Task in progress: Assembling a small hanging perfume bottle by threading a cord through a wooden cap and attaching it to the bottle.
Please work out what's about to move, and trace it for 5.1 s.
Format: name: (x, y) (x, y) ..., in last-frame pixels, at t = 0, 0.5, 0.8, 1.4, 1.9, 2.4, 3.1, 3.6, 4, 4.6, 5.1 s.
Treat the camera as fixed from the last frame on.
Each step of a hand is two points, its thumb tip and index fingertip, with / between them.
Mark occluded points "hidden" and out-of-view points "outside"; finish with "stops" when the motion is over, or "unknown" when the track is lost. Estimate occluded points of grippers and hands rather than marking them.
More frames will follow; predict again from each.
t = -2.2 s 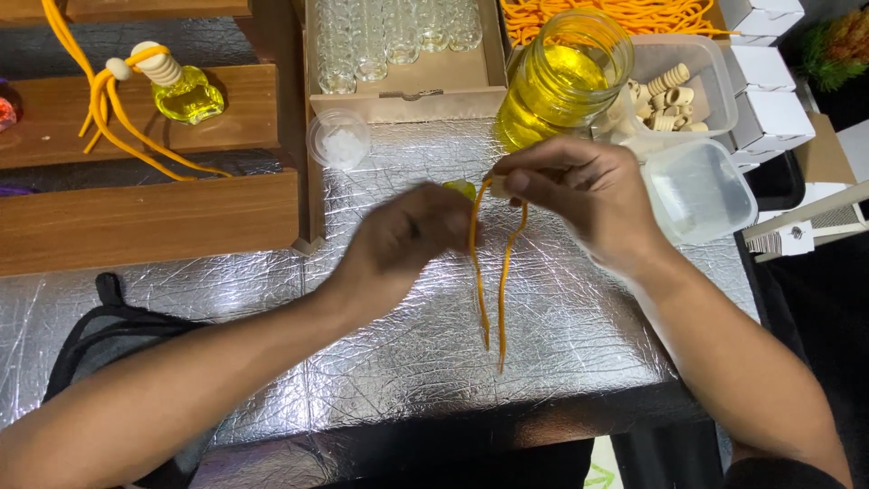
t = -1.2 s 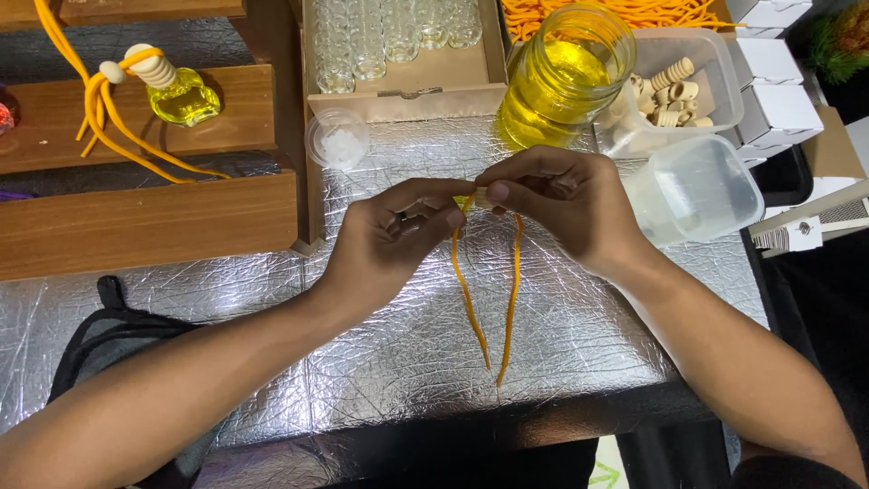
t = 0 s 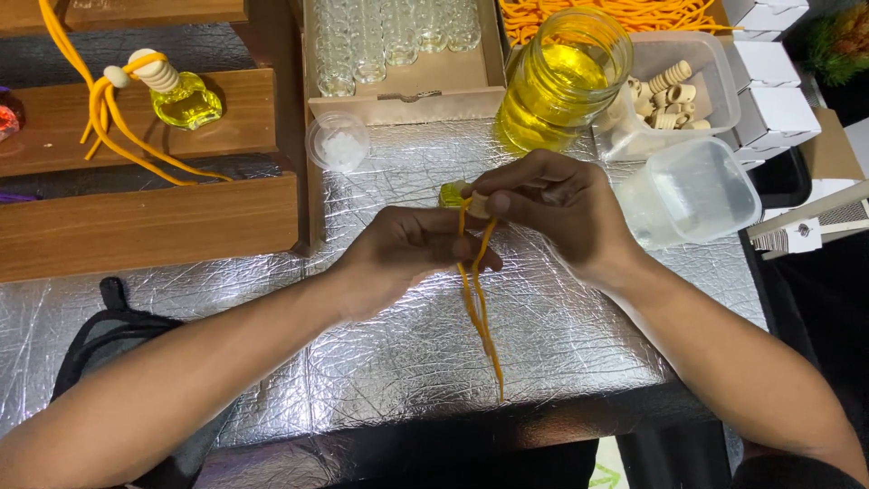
ribbed wooden cap: (479, 205) (498, 180) (512, 165) (514, 171) (500, 180) (474, 205) (484, 197) (472, 219) (464, 244) (478, 210) (486, 197)
orange cord: (477, 269) (493, 257) (507, 254) (506, 255) (519, 254) (503, 260) (509, 261) (500, 274) (496, 292) (465, 280) (478, 269)
left hand: (476, 246)/(497, 231) (488, 286)/(501, 280) (493, 321)/(503, 328) (492, 358)/(490, 360) (495, 320)/(494, 331) (460, 214)/(460, 190) (458, 219)/(473, 184) (435, 198)/(450, 187) (458, 218)/(467, 206) (473, 243)/(465, 225) (490, 275)/(495, 262)
right hand: (489, 201)/(480, 188) (506, 170)/(501, 156) (520, 156)/(517, 141) (522, 163)/(516, 148) (503, 172)/(496, 157) (480, 202)/(471, 188) (491, 194)/(484, 177) (482, 212)/(470, 200) (471, 235)/(463, 227) (493, 204)/(484, 192) (494, 190)/(491, 179)

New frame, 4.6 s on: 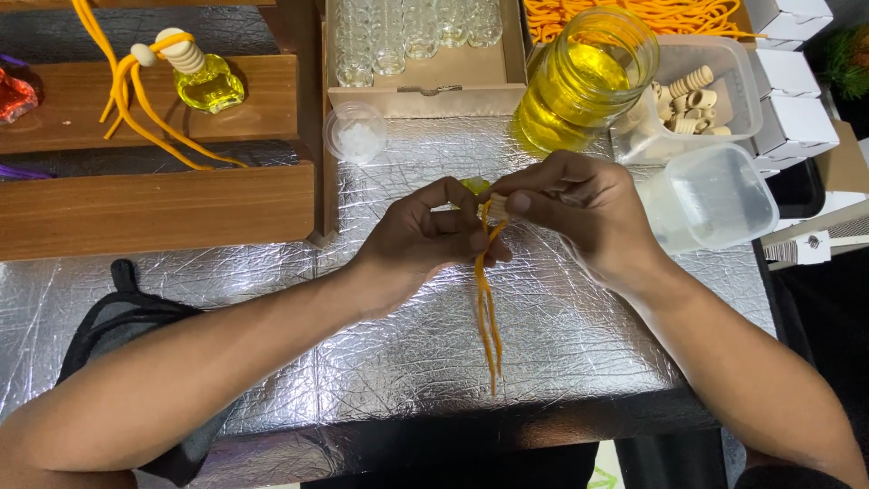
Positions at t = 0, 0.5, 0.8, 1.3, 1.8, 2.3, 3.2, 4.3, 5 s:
ribbed wooden cap: (498, 206) (507, 194) (521, 175) (527, 165) (517, 176) (493, 205) (486, 223) (540, 156) (549, 145)
orange cord: (482, 277) (495, 266) (510, 258) (522, 254) (529, 255) (517, 263) (508, 281) (523, 251) (534, 250)
left hand: (492, 240)/(484, 221) (507, 273)/(511, 260) (509, 292)/(511, 284) (507, 339)/(511, 335) (500, 333)/(504, 338) (477, 214)/(483, 199) (479, 208)/(482, 211) (514, 300)/(526, 302) (519, 359)/(521, 354)
right hand: (514, 201)/(505, 189) (515, 188)/(513, 176) (527, 164)/(527, 153) (533, 150)/(531, 139) (521, 163)/(520, 154) (498, 201)/(494, 189) (496, 215)/(490, 204) (550, 145)/(547, 135) (558, 131)/(555, 123)

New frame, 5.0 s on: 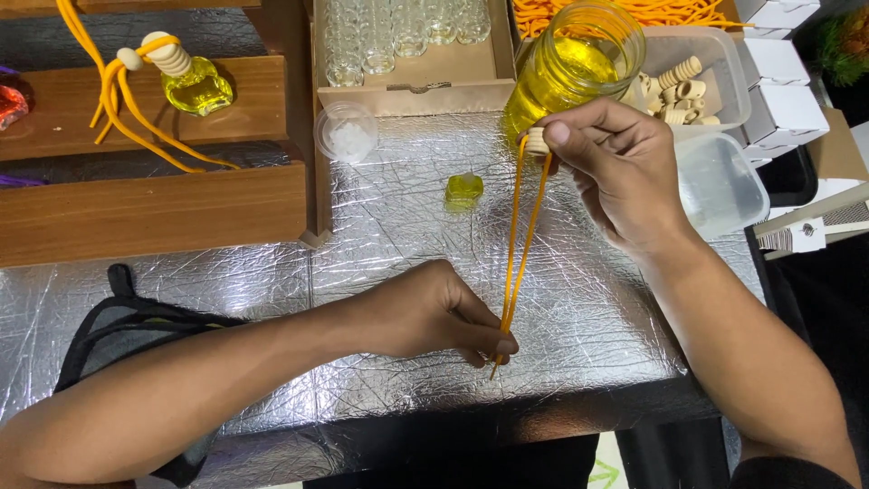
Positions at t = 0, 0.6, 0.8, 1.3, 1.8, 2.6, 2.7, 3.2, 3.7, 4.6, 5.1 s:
ribbed wooden cap: (538, 140) (496, 181) (485, 192) (491, 188) (476, 229) (499, 201) (511, 182) (518, 161) (540, 137) (507, 150) (510, 149)
orange cord: (525, 244) (516, 249) (516, 255) (521, 254) (510, 277) (479, 277) (482, 272) (512, 246) (522, 242) (511, 258) (514, 257)
left hand: (514, 353)/(516, 348) (460, 196)/(470, 180) (464, 203)/(474, 182) (462, 210)/(480, 180) (461, 207)/(467, 214) (491, 256)/(479, 254) (492, 264)/(482, 251) (500, 271)/(514, 269) (504, 304)/(521, 310) (513, 363)/(508, 377) (514, 367)/(509, 381)
right hand: (546, 125)/(544, 117) (505, 172)/(497, 164) (494, 186)/(487, 178) (499, 181)/(494, 172) (486, 219)/(483, 213) (511, 195)/(508, 192) (524, 185)/(526, 176) (531, 160)/(531, 149) (554, 136)/(555, 127) (519, 147)/(517, 137) (520, 145)/(518, 136)

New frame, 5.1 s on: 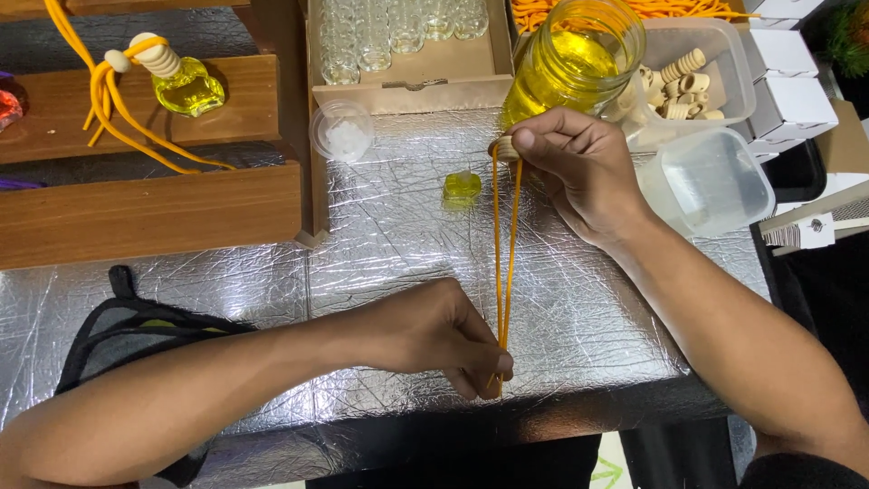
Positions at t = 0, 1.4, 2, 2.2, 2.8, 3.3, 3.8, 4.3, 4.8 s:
ribbed wooden cap: (508, 148) (513, 146) (488, 182) (488, 184) (488, 190) (485, 193) (483, 188) (489, 184) (482, 193)
orange cord: (512, 258) (521, 238) (508, 252) (515, 253) (515, 255) (514, 257) (511, 255) (514, 253) (514, 260)
small yellow perfume bottle: (462, 189) (460, 177) (475, 206) (476, 209) (475, 212) (477, 214) (470, 206) (480, 210) (476, 216)
left hand: (513, 370)/(508, 384) (464, 198)/(463, 173) (477, 217)/(481, 194) (477, 220)/(479, 196) (460, 207)/(481, 195) (479, 240)/(480, 191) (466, 216)/(473, 189) (473, 225)/(480, 187) (466, 213)/(472, 194)
right hand: (519, 144)/(516, 134) (519, 144)/(520, 130) (497, 186)/(493, 170) (496, 192)/(493, 171) (494, 197)/(491, 176) (484, 200)/(487, 180) (490, 190)/(488, 173) (493, 189)/(491, 171) (485, 197)/(483, 179)

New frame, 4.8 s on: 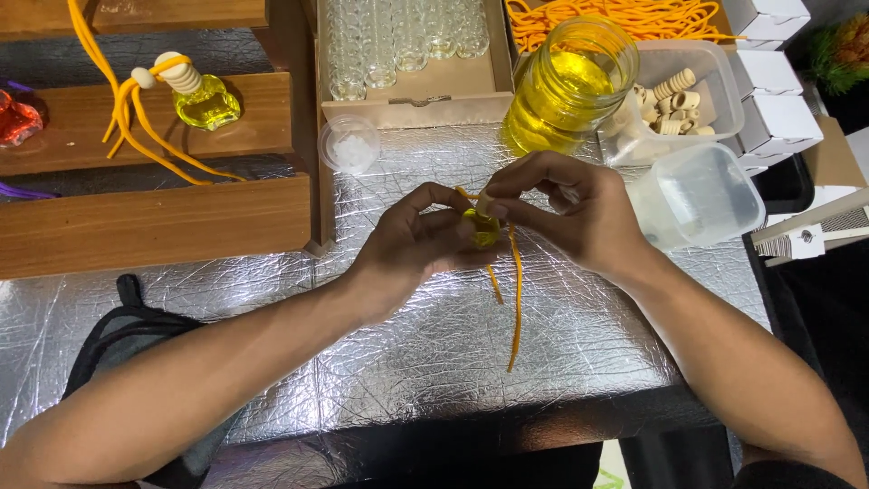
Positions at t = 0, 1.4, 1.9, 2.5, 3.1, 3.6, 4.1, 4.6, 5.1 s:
ribbed wooden cap: (486, 205) (496, 194) (489, 204) (490, 205) (493, 206) (485, 214) (489, 214) (495, 226) (490, 229)
orange cord: (517, 269) (513, 263) (514, 271) (513, 272) (505, 273) (510, 276) (510, 276) (518, 289) (517, 288)
small yellow perfume bottle: (481, 227) (485, 221) (481, 231) (478, 228) (480, 226) (481, 241) (484, 243) (485, 255) (482, 256)
left hand: (472, 224)/(476, 205) (471, 223)/(490, 190) (487, 255)/(484, 208) (459, 209)/(495, 206) (480, 236)/(486, 216) (483, 247)/(496, 224) (484, 248)/(483, 224) (493, 264)/(500, 249) (485, 262)/(489, 243)
right hand: (489, 208)/(488, 191) (507, 200)/(505, 181) (494, 212)/(486, 187) (496, 203)/(482, 184) (497, 209)/(482, 188) (487, 225)/(465, 205) (484, 220)/(468, 208) (481, 233)/(476, 223) (476, 236)/(475, 221)

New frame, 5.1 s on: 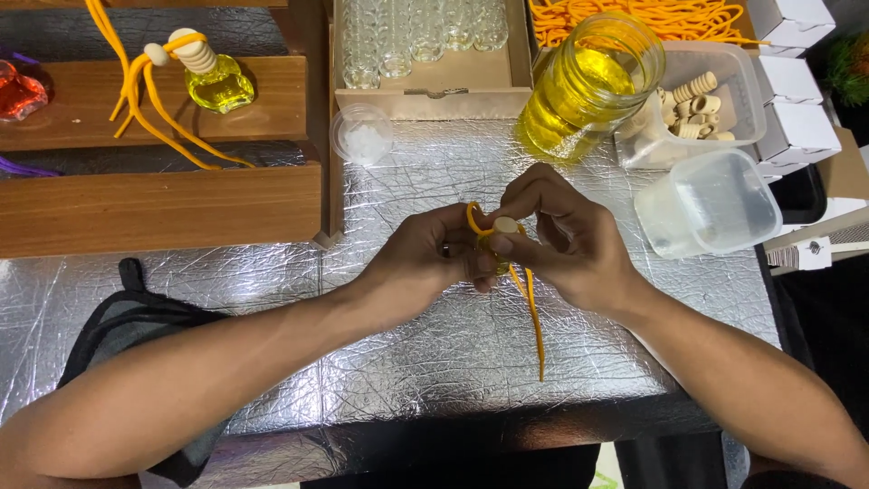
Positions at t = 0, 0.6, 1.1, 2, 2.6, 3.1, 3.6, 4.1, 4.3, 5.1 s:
ribbed wooden cap: (505, 228) (547, 175) (509, 183) stops
orange cord: (530, 289) (532, 254) (540, 264) (547, 269) (537, 212) (487, 212) (487, 223) (493, 236) (492, 236) (499, 250)
small yellow perfume bottle: (494, 255) (523, 204) (499, 196) stops
left hand: (498, 261)/(502, 242) (475, 208)/(464, 178) (469, 225)/(458, 152) (471, 268)/(491, 280) (469, 209)/(490, 206) (474, 204)/(481, 196) (485, 218)/(491, 213) (490, 226)/(495, 223) stops
right hand: (490, 235)/(490, 219) (536, 185)/(522, 169) (504, 196)/(495, 169) (537, 240)/(533, 235) (533, 294)/(531, 294) (514, 226)/(510, 216) (497, 237)/(494, 225) (504, 222)/(497, 205) (505, 224)/(500, 211) (508, 221)/(497, 216)

